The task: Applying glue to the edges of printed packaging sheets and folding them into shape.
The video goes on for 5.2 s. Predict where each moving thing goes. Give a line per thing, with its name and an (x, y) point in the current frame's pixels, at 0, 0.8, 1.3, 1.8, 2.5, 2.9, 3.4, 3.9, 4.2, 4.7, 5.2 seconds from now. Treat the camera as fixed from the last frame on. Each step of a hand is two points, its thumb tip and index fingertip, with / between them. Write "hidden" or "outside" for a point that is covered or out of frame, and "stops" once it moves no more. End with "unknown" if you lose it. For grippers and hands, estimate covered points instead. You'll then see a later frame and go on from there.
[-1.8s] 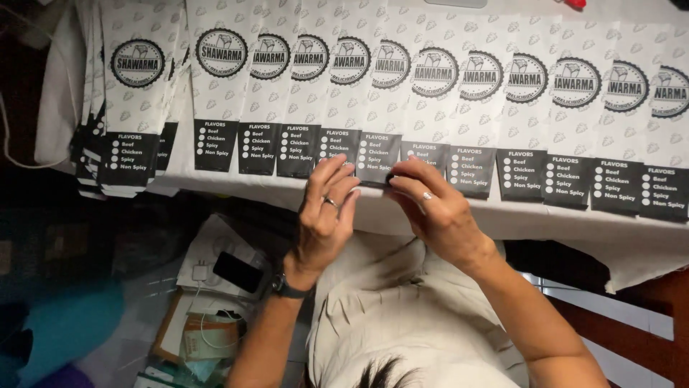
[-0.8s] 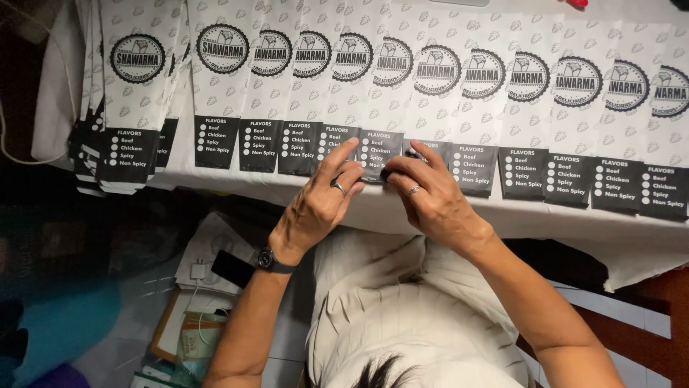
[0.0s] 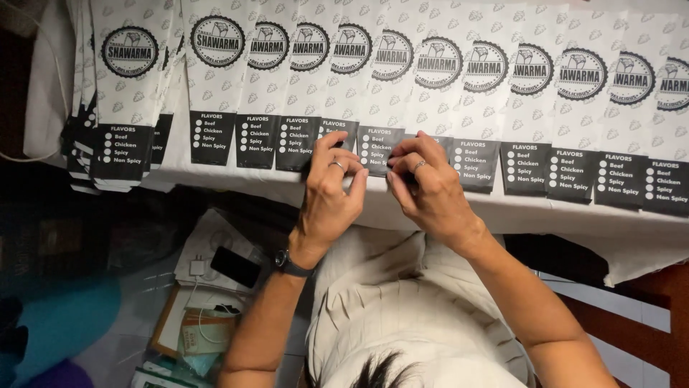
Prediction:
left hand: (363, 166)/(356, 173) (359, 162)/(356, 156) (358, 188)/(362, 185) (335, 199)/(337, 205) (342, 197)/(336, 195) (339, 187)/(343, 219) (353, 207)/(349, 220) (316, 199)/(307, 230) (308, 179)/(309, 175) (315, 171)/(319, 169) (320, 177)/(324, 172)
right hand: (391, 170)/(397, 172) (386, 171)/(390, 161) (403, 193)/(398, 178) (382, 219)/(378, 202) (388, 220)/(389, 215) (353, 225)/(355, 201) (356, 220)/(361, 213) (363, 236)/(378, 243) (342, 179)/(341, 174) (344, 171)/(353, 175) (349, 174)/(352, 172)

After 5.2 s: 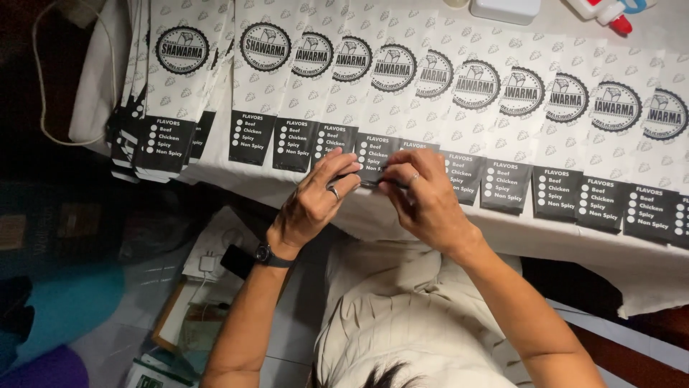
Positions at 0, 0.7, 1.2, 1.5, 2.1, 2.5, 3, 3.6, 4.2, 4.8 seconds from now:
left hand: (356, 182)/(359, 178) (355, 179)/(352, 182) (360, 172)/(351, 170) (358, 170)/(349, 171) (352, 170)/(348, 167) (319, 180)/(314, 172) (315, 175)/(312, 170) (315, 173)/(312, 170) (316, 165)/(300, 168) (307, 159)/(302, 161)
right hand: (383, 182)/(386, 180) (383, 179)/(387, 187) (381, 177)/(385, 177) (378, 181)/(379, 176) (390, 185)/(381, 174) (340, 177)/(337, 172) (338, 176)/(341, 180) (340, 176)/(343, 182) (339, 172)/(348, 174) (343, 172)/(335, 166)

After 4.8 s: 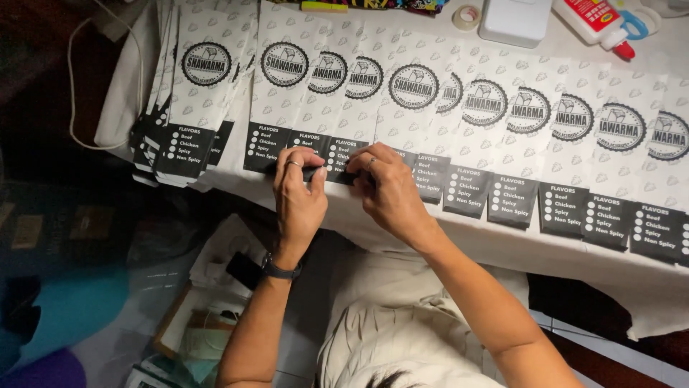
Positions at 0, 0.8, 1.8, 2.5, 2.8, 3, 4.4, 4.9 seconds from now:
left hand: (322, 166)/(318, 167) (315, 174)/(303, 169) (291, 176)/(289, 172) (295, 166)/(284, 162) (293, 166)/(281, 161) (289, 162)/(283, 159) (252, 172)/(251, 165) (254, 162)/(246, 165)
right hand: (356, 180)/(350, 173) (354, 181)/(343, 170) (308, 177)/(315, 180) (307, 174)/(310, 168) (314, 174)/(311, 171) (316, 174)/(312, 170) (266, 175)/(270, 175) (270, 163)/(273, 170)

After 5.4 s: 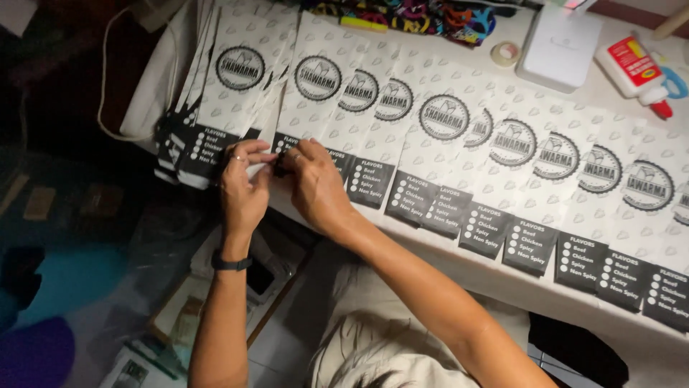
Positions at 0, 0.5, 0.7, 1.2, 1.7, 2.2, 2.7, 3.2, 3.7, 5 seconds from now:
bunch of printed shawarma bags: (547, 182) (547, 182) (547, 182) (547, 182) (547, 182) (547, 182) (549, 197) (625, 205) (605, 190) (598, 175)
left hand: (269, 167)/(268, 148) (280, 171)/(265, 151) (270, 166)/(262, 148) (261, 166)/(267, 151) (251, 166)/(267, 154) (311, 134)/(292, 121) (361, 136)/(325, 113) (450, 163)/(415, 127) (497, 175)/(466, 124) (577, 173)/(575, 160)
right hand: (290, 174)/(286, 173) (289, 175)/(291, 171) (292, 176)/(292, 171) (299, 175)/(295, 172) (321, 194)/(320, 196) (412, 215)/(409, 218) outside outside outside outside/(679, 175)

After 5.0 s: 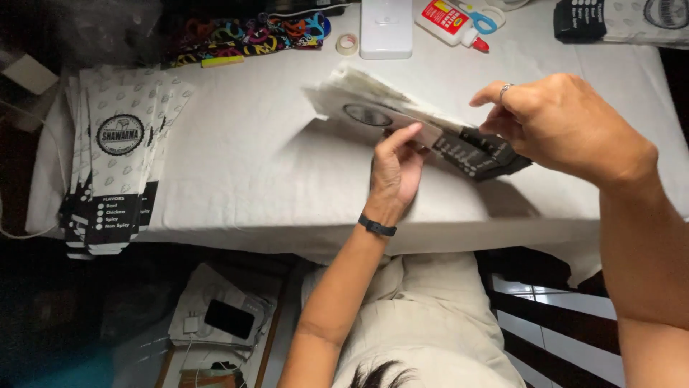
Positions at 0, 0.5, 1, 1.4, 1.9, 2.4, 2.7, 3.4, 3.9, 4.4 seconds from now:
bunch of printed shawarma bags: (418, 124) (414, 137) (423, 141) (433, 155) (434, 154) (438, 156) (436, 157) (428, 157) (430, 166) (428, 158)
left hand: (419, 127)/(415, 117) (413, 146)/(407, 116) (389, 165)/(376, 151) (366, 172)/(332, 126) (380, 168)/(334, 122) (385, 178)/(338, 129) (384, 178)/(340, 132) (384, 186)/(340, 132) stops
right hand: (500, 120)/(476, 102) (473, 181)/(504, 112) (484, 153)/(509, 134) (490, 166)/(505, 141) (505, 153)/(524, 129) (551, 151)/(567, 125) (548, 145)/(531, 121) (554, 147)/(573, 115) (547, 149)/(555, 151) (549, 146)/(559, 150)

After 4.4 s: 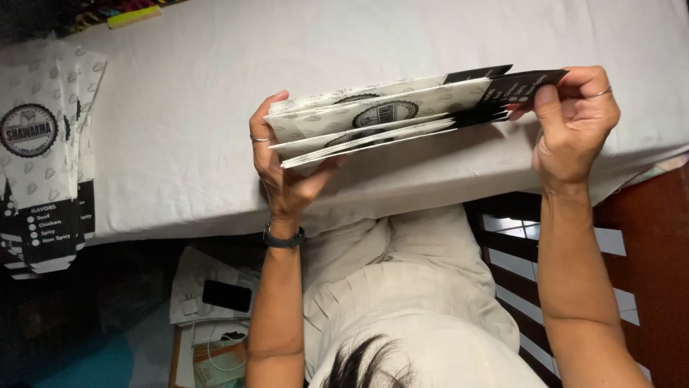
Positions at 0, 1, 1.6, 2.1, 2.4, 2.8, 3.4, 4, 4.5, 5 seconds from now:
printed shawarma paper bag: (425, 105) (422, 116) (433, 110) (456, 86) (509, 59) (495, 60) (464, 101) (397, 132) hidden hidden
right hand: (536, 82)/(549, 86) (547, 88)/(564, 85) (546, 84)/(566, 80) (549, 74)/(572, 67) (588, 65)/(622, 56) (570, 86)/(610, 66) (541, 96)/(572, 87) (508, 109)/(514, 94) (490, 104)/(499, 93) (486, 104)/(492, 101)

